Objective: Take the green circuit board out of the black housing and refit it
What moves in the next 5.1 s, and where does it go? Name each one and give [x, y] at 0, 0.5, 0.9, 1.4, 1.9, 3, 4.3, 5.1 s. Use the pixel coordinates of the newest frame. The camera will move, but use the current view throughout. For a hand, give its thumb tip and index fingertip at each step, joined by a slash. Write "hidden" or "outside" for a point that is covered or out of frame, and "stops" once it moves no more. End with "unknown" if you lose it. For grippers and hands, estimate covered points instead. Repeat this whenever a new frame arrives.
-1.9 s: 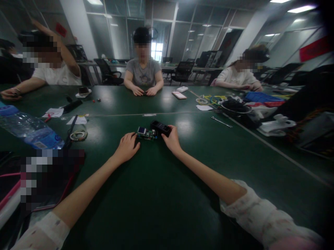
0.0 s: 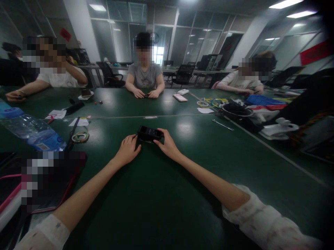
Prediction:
black plastic housing: [151, 134] [150, 137] [150, 137] [150, 138] [149, 138] [150, 137] [162, 131] [163, 129]
right hand: [155, 140]/[157, 129] [154, 143]/[155, 133] [155, 144]/[155, 133] [154, 144]/[155, 133] [154, 145]/[154, 134] [154, 143]/[155, 133] [165, 137]/[170, 127] [165, 134]/[170, 127]

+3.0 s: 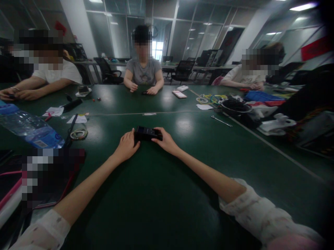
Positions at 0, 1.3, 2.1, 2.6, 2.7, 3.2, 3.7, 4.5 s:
black plastic housing: [149, 134] [161, 127] [162, 125] [151, 128] [150, 129] [149, 134] stops
right hand: [153, 140]/[154, 129] [164, 133]/[169, 124] [164, 130]/[169, 123] [156, 134]/[159, 123] [156, 135]/[158, 124] [153, 140]/[154, 129] stops

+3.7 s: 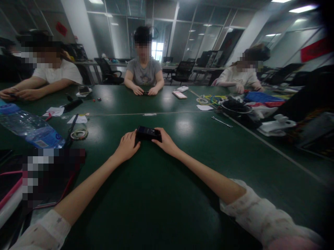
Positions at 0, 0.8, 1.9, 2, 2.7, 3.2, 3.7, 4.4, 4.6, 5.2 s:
black plastic housing: [149, 134] [149, 134] [161, 126] [161, 127] [160, 129] [160, 128] [153, 126] [149, 134] stops
right hand: [154, 140]/[154, 129] [154, 141]/[155, 129] [164, 132]/[169, 125] [164, 133]/[168, 125] [163, 134]/[168, 125] [163, 134]/[167, 126] [159, 133]/[162, 123] [154, 140]/[154, 129] stops

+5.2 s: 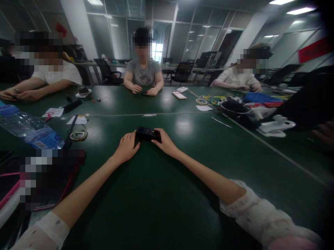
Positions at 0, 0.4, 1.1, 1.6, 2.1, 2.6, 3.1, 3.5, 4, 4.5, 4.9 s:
black plastic housing: [149, 135] [149, 135] [149, 135] [151, 129] [161, 127] [160, 129] [159, 129] [159, 125] [149, 130] [148, 135] [148, 135]

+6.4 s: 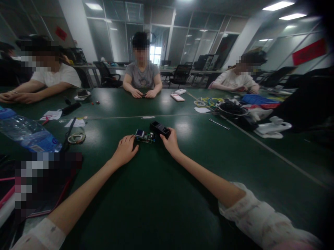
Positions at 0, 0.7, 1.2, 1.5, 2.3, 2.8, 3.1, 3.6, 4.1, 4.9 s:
black plastic housing: [160, 130] [159, 130] [158, 125] [150, 130] [147, 137] stops
right hand: [162, 135]/[167, 128] [161, 136]/[166, 128] [161, 133]/[166, 124] [155, 137]/[158, 126] [152, 142]/[153, 132] stops

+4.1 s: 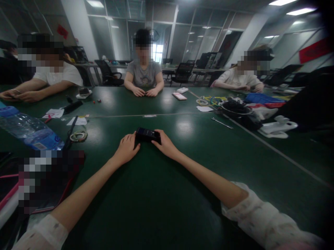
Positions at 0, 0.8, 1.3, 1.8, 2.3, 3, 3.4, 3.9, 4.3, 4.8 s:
black plastic housing: [149, 135] [149, 136] [149, 136] [149, 136] [149, 135] [161, 126] [161, 130] [161, 126] [150, 131] [149, 135]
right hand: [154, 142]/[154, 131] [153, 142]/[154, 131] [153, 142]/[154, 131] [153, 143]/[155, 131] [154, 140]/[156, 130] [164, 133]/[169, 125] [163, 136]/[170, 126] [164, 132]/[169, 124] [156, 137]/[158, 126] [154, 141]/[154, 130]

